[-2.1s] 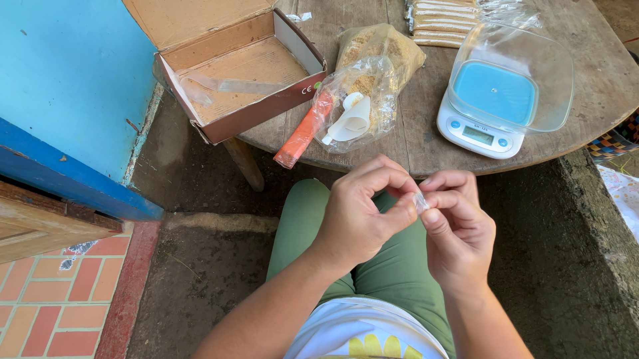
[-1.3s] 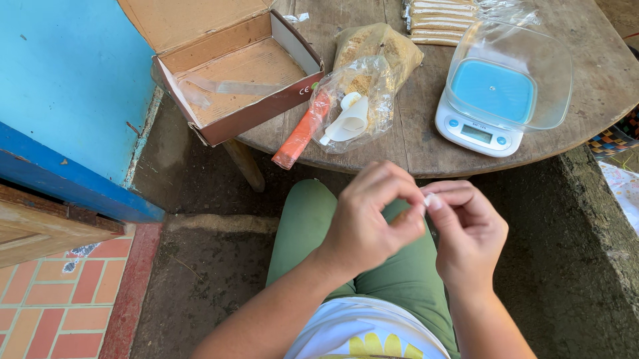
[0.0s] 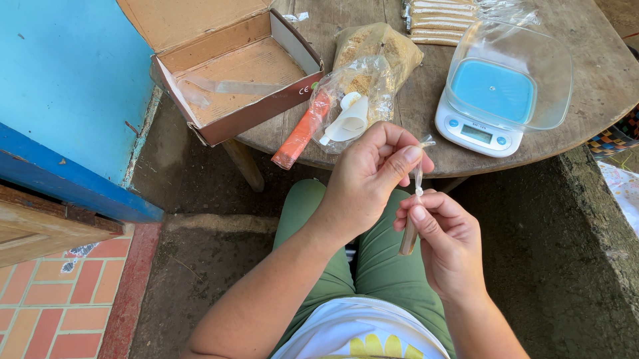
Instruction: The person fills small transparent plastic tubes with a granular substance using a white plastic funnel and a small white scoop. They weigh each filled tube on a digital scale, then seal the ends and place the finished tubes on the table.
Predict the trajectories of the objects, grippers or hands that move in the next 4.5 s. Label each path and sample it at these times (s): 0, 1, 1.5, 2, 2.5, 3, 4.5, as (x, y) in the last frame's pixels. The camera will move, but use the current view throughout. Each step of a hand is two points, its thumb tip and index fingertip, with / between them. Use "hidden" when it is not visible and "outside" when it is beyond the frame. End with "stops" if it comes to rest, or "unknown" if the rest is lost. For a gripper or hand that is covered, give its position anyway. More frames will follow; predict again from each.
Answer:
filled clear plastic tube: (411, 227) (443, 201) (469, 198) (482, 186) (541, 143) (638, 55) outside
left hand: (413, 150)/(415, 152) (436, 195)/(426, 159) (416, 210)/(421, 202) (417, 191)/(422, 184) (469, 165)/(466, 125) (594, 77)/(550, 76) outside
right hand: (417, 209)/(407, 204) (460, 192)/(458, 186) (476, 194)/(480, 170) (473, 189)/(465, 170) (620, 129)/(595, 126) outside outside

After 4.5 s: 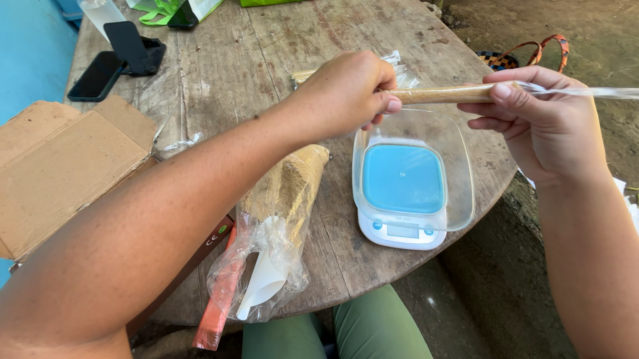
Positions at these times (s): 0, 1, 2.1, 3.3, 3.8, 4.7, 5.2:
filled clear plastic tube: (444, 95) (365, 87) (336, 71) hidden hidden hidden hidden
empty clear plastic tube: (127, 269) (127, 269) (127, 269) (127, 269) (127, 269) (123, 249) (83, 287)
left hand: (399, 106)/(384, 115) (362, 102)/(353, 85) (326, 90)/(323, 83) (95, 276)/(77, 226) (71, 270)/(80, 263) (98, 251)/(88, 257) (105, 229)/(109, 230)
right hand: (503, 85)/(492, 79) (401, 55)/(396, 57) (395, 86)/(395, 48) (174, 275)/(105, 216) (157, 303)/(97, 245) (163, 297)/(93, 253) (128, 277)/(61, 226)

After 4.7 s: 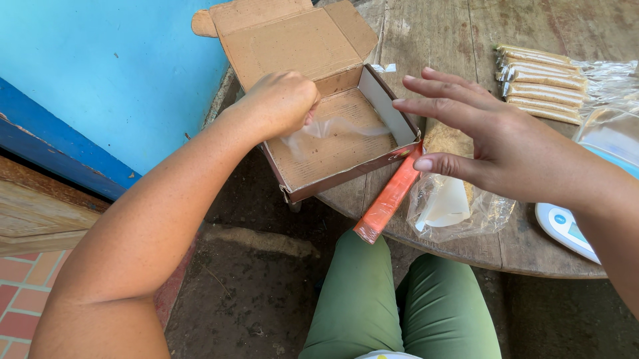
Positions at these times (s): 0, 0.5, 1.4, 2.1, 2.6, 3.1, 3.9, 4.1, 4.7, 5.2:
empty clear plastic tube: (329, 127) (327, 135) (472, 198) (505, 310) (484, 337) (477, 323) (467, 320) (472, 321) (473, 319) (466, 314)
left hand: (306, 119)/(299, 119) (366, 97)/(362, 100) (435, 164)/(435, 153) (499, 342)/(493, 334) outside/(482, 351) (482, 350)/(471, 339) (470, 336)/(458, 328) (475, 340)/(462, 333) (472, 332)/(458, 328) (467, 326)/(451, 322)
right hand: (424, 171)/(398, 105) (416, 138)/(405, 66) (519, 251)/(519, 247) (537, 358)/(536, 306) (492, 341)/(499, 349) (487, 334)/(482, 338) (475, 335)/(476, 325) (475, 328)/(480, 332) (493, 335)/(489, 332) (473, 334)/(485, 322)

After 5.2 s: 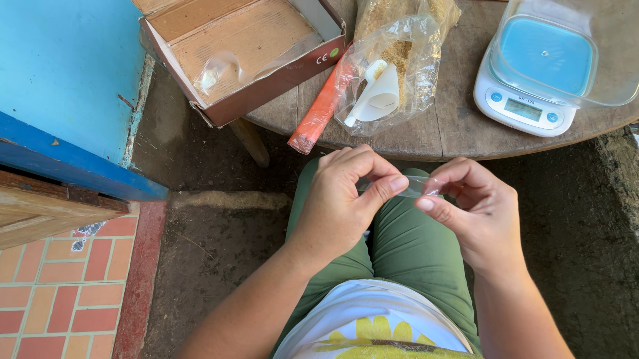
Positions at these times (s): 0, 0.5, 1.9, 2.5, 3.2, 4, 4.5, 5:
empty clear plastic tube: (414, 186) (386, 166) (425, 200) (428, 194) (418, 203) (424, 202) (422, 201) (405, 194)
left hand: (406, 181)/(393, 184) (377, 162)/(366, 167) (422, 203)/(406, 205) (410, 194)/(404, 194) (413, 207)/(404, 206) (409, 206)/(397, 202) (411, 208)/(399, 206) (404, 202)/(398, 184)
right hand: (421, 200)/(431, 188) (473, 175)/(462, 186) (427, 189)/(433, 204) (449, 183)/(454, 189) (426, 202)/(426, 196) (443, 188)/(438, 198) (441, 185)/(446, 182) (435, 193)/(444, 172)

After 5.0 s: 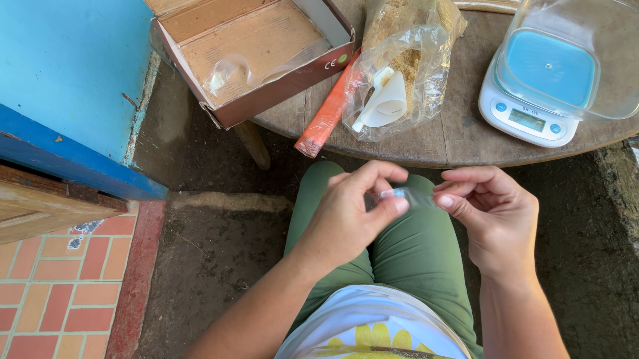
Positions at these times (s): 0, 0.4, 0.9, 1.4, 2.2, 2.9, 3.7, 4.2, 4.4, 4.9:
empty clear plastic tube: (409, 196) (420, 207) (427, 206) (426, 197) (410, 212) (429, 187) (421, 198) (416, 204) (401, 258) (424, 195)
left hand: (409, 204)/(403, 187) (416, 204)/(414, 204) (423, 211)/(417, 208) (414, 203)/(409, 201) (420, 189)/(420, 190) (417, 197)/(414, 183) (417, 201)/(412, 186) (413, 198)/(405, 192) (410, 192)/(398, 187) (423, 208)/(412, 192)
right hand: (439, 197)/(448, 176) (444, 195)/(448, 156) (437, 197)/(443, 179) (442, 197)/(445, 172) (454, 193)/(448, 161) (426, 210)/(432, 206) (413, 217)/(422, 211) (424, 217)/(424, 207) (421, 216)/(418, 210) (436, 205)/(422, 204)

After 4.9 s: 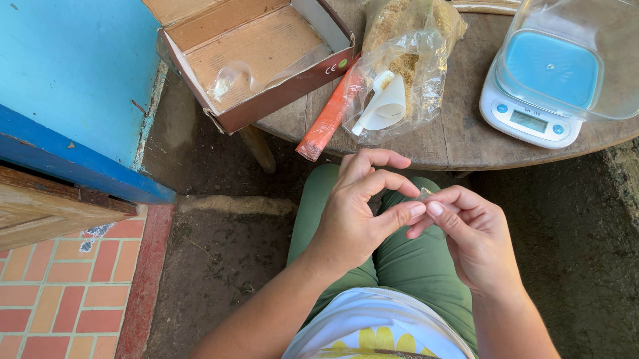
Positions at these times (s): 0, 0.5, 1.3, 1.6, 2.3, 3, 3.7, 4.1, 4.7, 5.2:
empty clear plastic tube: (423, 198) (405, 247) (419, 247) (417, 243) (405, 254) (404, 247) (423, 224) (424, 229) (398, 248) (400, 249)
white cone funnel: (382, 107) (382, 107) (364, 103) (351, 112) (316, 156) (327, 186) (327, 189) (328, 189) (329, 192) (334, 190)
left hand: (422, 211)/(411, 195) (392, 158)/(383, 142) (346, 92)/(344, 85) (326, 103)/(323, 100) (283, 150)/(276, 145) (283, 177)/(299, 153) (287, 181)/(301, 156) (289, 181)/(304, 156) (295, 177)/(315, 158) (306, 171)/(328, 153)
right hand: (436, 208)/(422, 207) (441, 199)/(437, 195) (455, 195)/(452, 189) (441, 205)/(449, 192) (426, 197)/(422, 192) (431, 204)/(422, 209) (433, 200)/(424, 198) (433, 202)/(423, 201) (421, 214)/(408, 202) (412, 222)/(405, 208)

